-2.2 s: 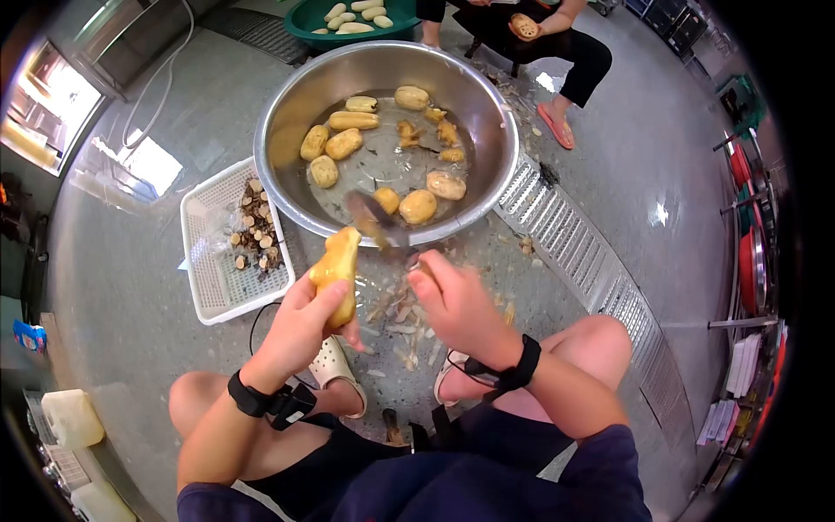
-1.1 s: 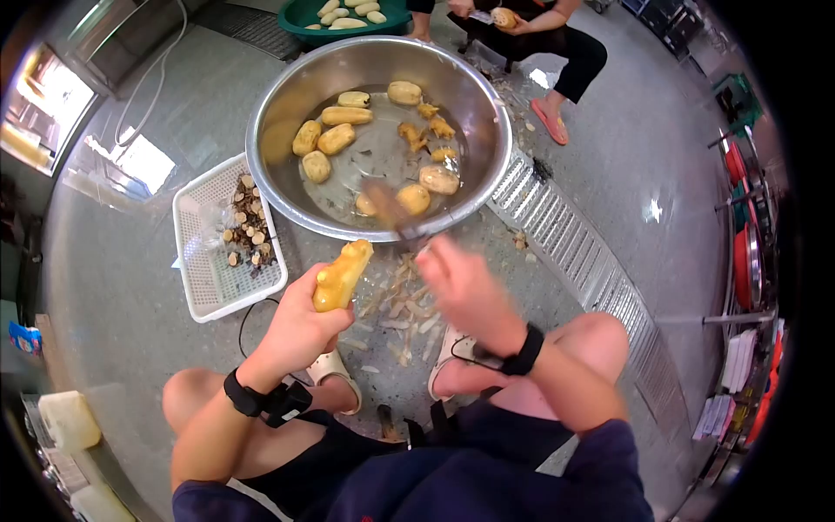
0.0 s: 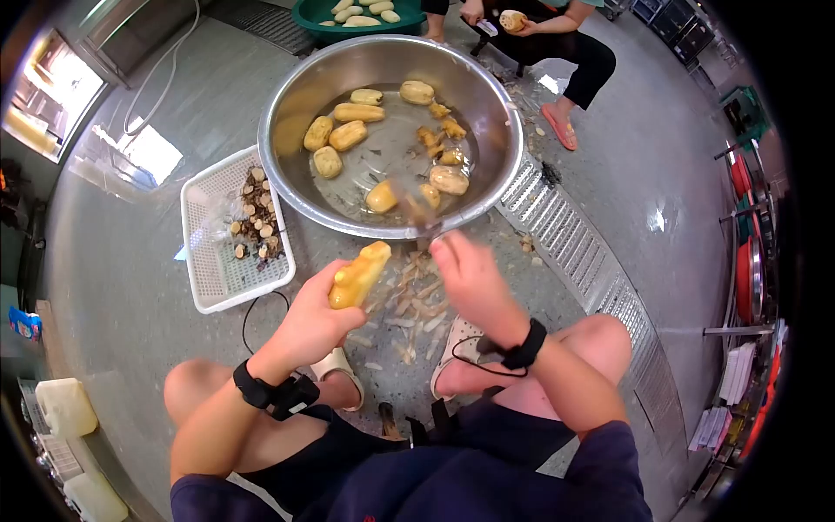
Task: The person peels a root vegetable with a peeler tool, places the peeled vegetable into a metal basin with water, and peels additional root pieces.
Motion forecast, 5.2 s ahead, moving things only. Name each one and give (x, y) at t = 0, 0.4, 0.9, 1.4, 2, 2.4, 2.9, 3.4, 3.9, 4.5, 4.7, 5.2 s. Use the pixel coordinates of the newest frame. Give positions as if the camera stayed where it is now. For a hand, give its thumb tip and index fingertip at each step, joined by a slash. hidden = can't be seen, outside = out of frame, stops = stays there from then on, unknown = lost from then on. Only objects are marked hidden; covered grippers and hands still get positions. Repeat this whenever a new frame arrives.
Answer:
wooden-handled metal peeler: (420, 219) (391, 239) (412, 218) (417, 222) (394, 243) (413, 221) (418, 234) (398, 253) (442, 213) (428, 216) (422, 226) (418, 224)
left hand: (364, 316)/(366, 279) (356, 307)/(356, 268) (343, 298)/(357, 267) (339, 299)/(350, 273) (336, 294)/(348, 273) (332, 293)/(344, 270) (335, 288)/(345, 272) (334, 284)/(341, 274) (335, 292)/(339, 267) (362, 317)/(367, 283) (364, 322)/(369, 286) (363, 314)/(367, 279)
right hand: (431, 250)/(438, 256) (415, 265)/(417, 271) (436, 252)/(441, 256) (434, 253)/(441, 258) (429, 263)/(439, 264) (428, 268)/(441, 273) (427, 273)/(446, 270) (422, 282)/(436, 289) (454, 238)/(462, 252) (432, 255)/(443, 262) (428, 252)/(443, 257) (425, 249)/(425, 268)

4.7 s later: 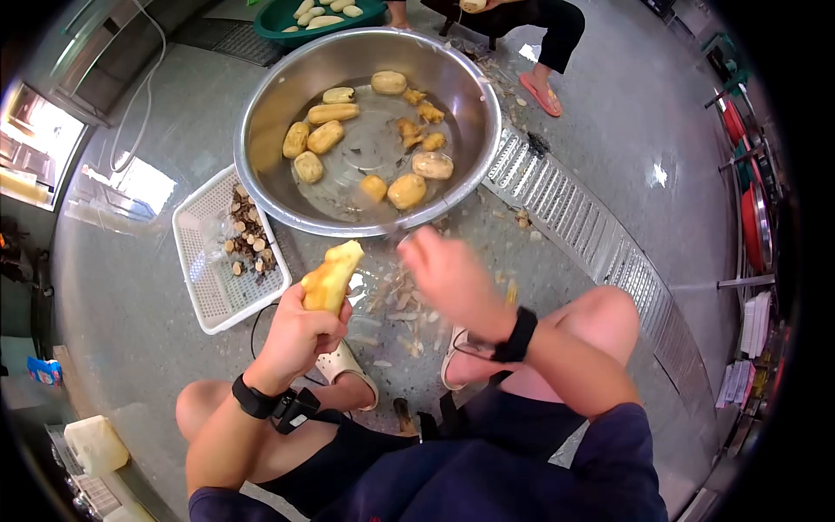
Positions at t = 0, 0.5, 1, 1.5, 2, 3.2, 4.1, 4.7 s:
wooden-handled metal peeler: (391, 222) (383, 222) (386, 215) (338, 286) (337, 278) (345, 278) (398, 210) (387, 228)
knobby yellow ginger piece: (330, 277) (335, 276) (353, 293) (335, 270) (332, 269) (331, 275) (313, 271) (325, 285)
left hand: (343, 329)/(345, 291) (343, 320)/(344, 284) (369, 330)/(353, 271) (341, 300)/(324, 276) (335, 297)/(317, 272) (335, 300)/(320, 278) (321, 298)/(303, 278) (334, 313)/(317, 282)
right hand: (401, 248)/(419, 251) (392, 247)/(399, 265) (380, 267)/(379, 264) (359, 318)/(371, 303) (361, 306)/(382, 302) (366, 301)/(368, 279) (422, 242)/(427, 218) (388, 272)/(400, 253)

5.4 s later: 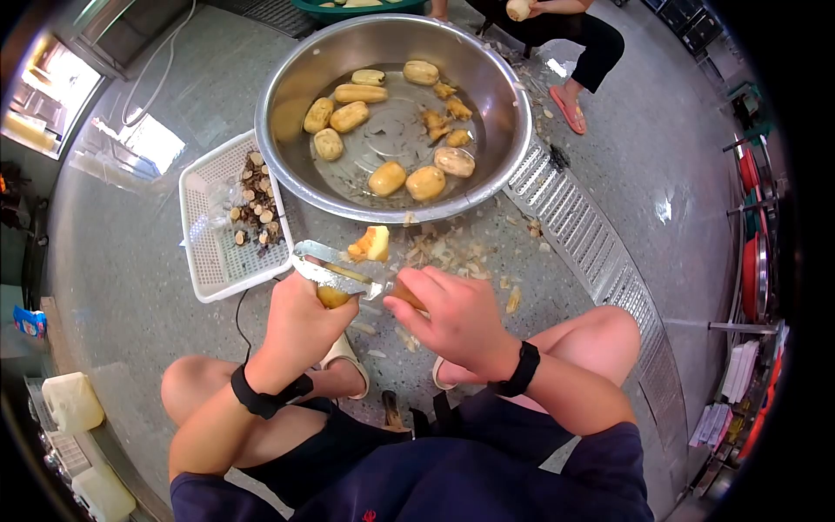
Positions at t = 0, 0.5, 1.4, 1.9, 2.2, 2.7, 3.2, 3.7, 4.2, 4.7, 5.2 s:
wooden-handled metal peeler: (355, 281) (374, 258) (410, 232) (377, 263) (378, 263) (491, 138) (500, 139) (498, 141) (512, 126) (521, 130) (520, 132)
knobby yellow ginger piece: (350, 266) (344, 269) (334, 278) (351, 275) (360, 284) (357, 182) (369, 161) (362, 145) stops
left hand: (355, 296)/(350, 267) (341, 294)/(327, 267) (326, 298)/(314, 269) (346, 295)/(330, 264) (371, 307)/(345, 268) (360, 188)/(349, 174) (379, 161)/(374, 153) (391, 194)/(390, 164) (421, 191)/(429, 162) (435, 187)/(432, 170) (439, 192)/(427, 168)
right hand: (390, 304)/(407, 289) (408, 277)/(423, 261) (429, 256)/(444, 250) (396, 294)/(398, 319) (399, 290)/(401, 325) (503, 161)/(508, 179) (513, 161)/(521, 166) (511, 164)/(520, 168) (524, 148)/(534, 159) (533, 149)/(541, 159) (533, 152)/(541, 164)

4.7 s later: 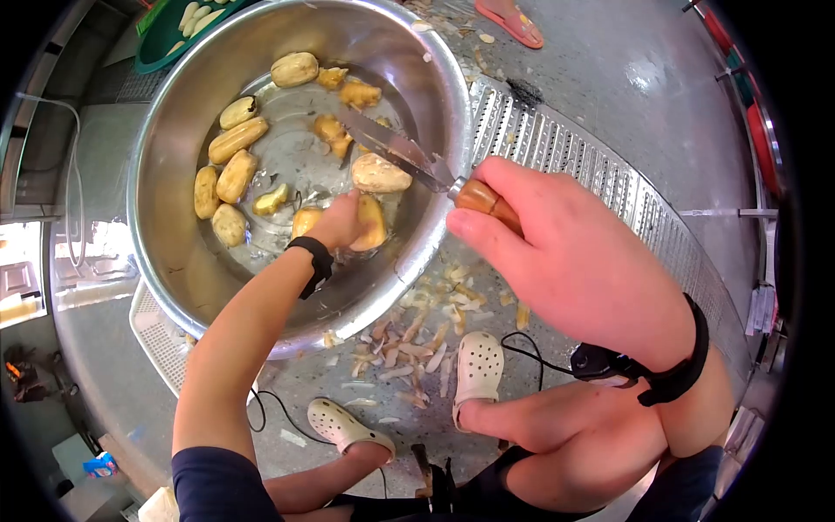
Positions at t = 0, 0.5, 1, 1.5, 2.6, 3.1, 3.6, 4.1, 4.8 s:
wooden-handled metal peeler: (428, 170) (426, 178) (436, 183) (433, 192) outside outside (300, 517) (301, 516) (295, 508)
plump yellow lotus root piece: (364, 222) (367, 221) (371, 227) (367, 229) outside (283, 519) (282, 507) (287, 508) (290, 504)
left hand: (369, 223)/(358, 198) (377, 227)/(351, 196) (370, 241)/(377, 207) (364, 250)/(369, 209) outside/(230, 508) outside/(254, 496) outside/(246, 488) outside/(259, 491) (323, 521)/(258, 483)
right hand: (468, 219)/(496, 218) (471, 225)/(499, 228) (479, 237)/(510, 234) (474, 243)/(497, 231) outside outside outside outside (333, 517)/(347, 513)

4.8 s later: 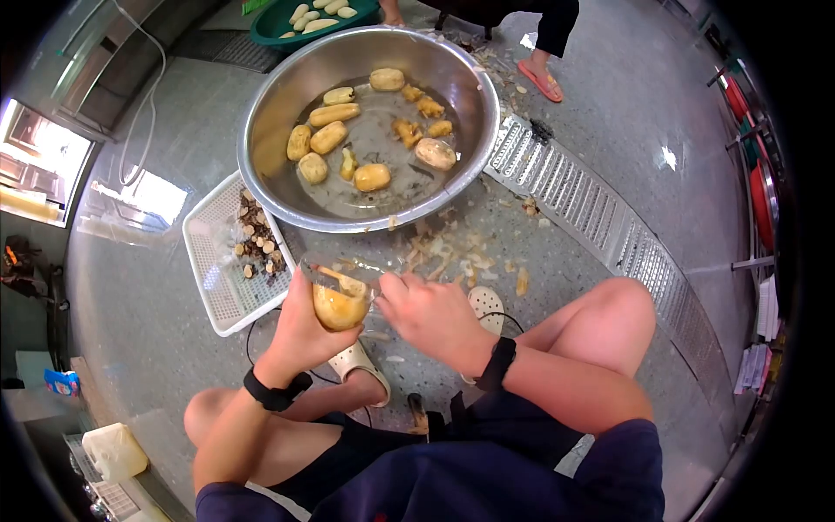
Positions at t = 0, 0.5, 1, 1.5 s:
wooden-handled metal peeler: (352, 283) (347, 307) (352, 278) (359, 316)
plump yellow lotus root piece: (339, 299) (333, 323) (339, 295) (337, 334)
left hand: (361, 326)/(326, 264) (343, 363)/(335, 280) (360, 316)/(312, 266) (347, 380)/(345, 299)
right hand: (380, 303)/(396, 293) (375, 312)/(388, 301) (375, 299)/(395, 293) (387, 324)/(400, 307)

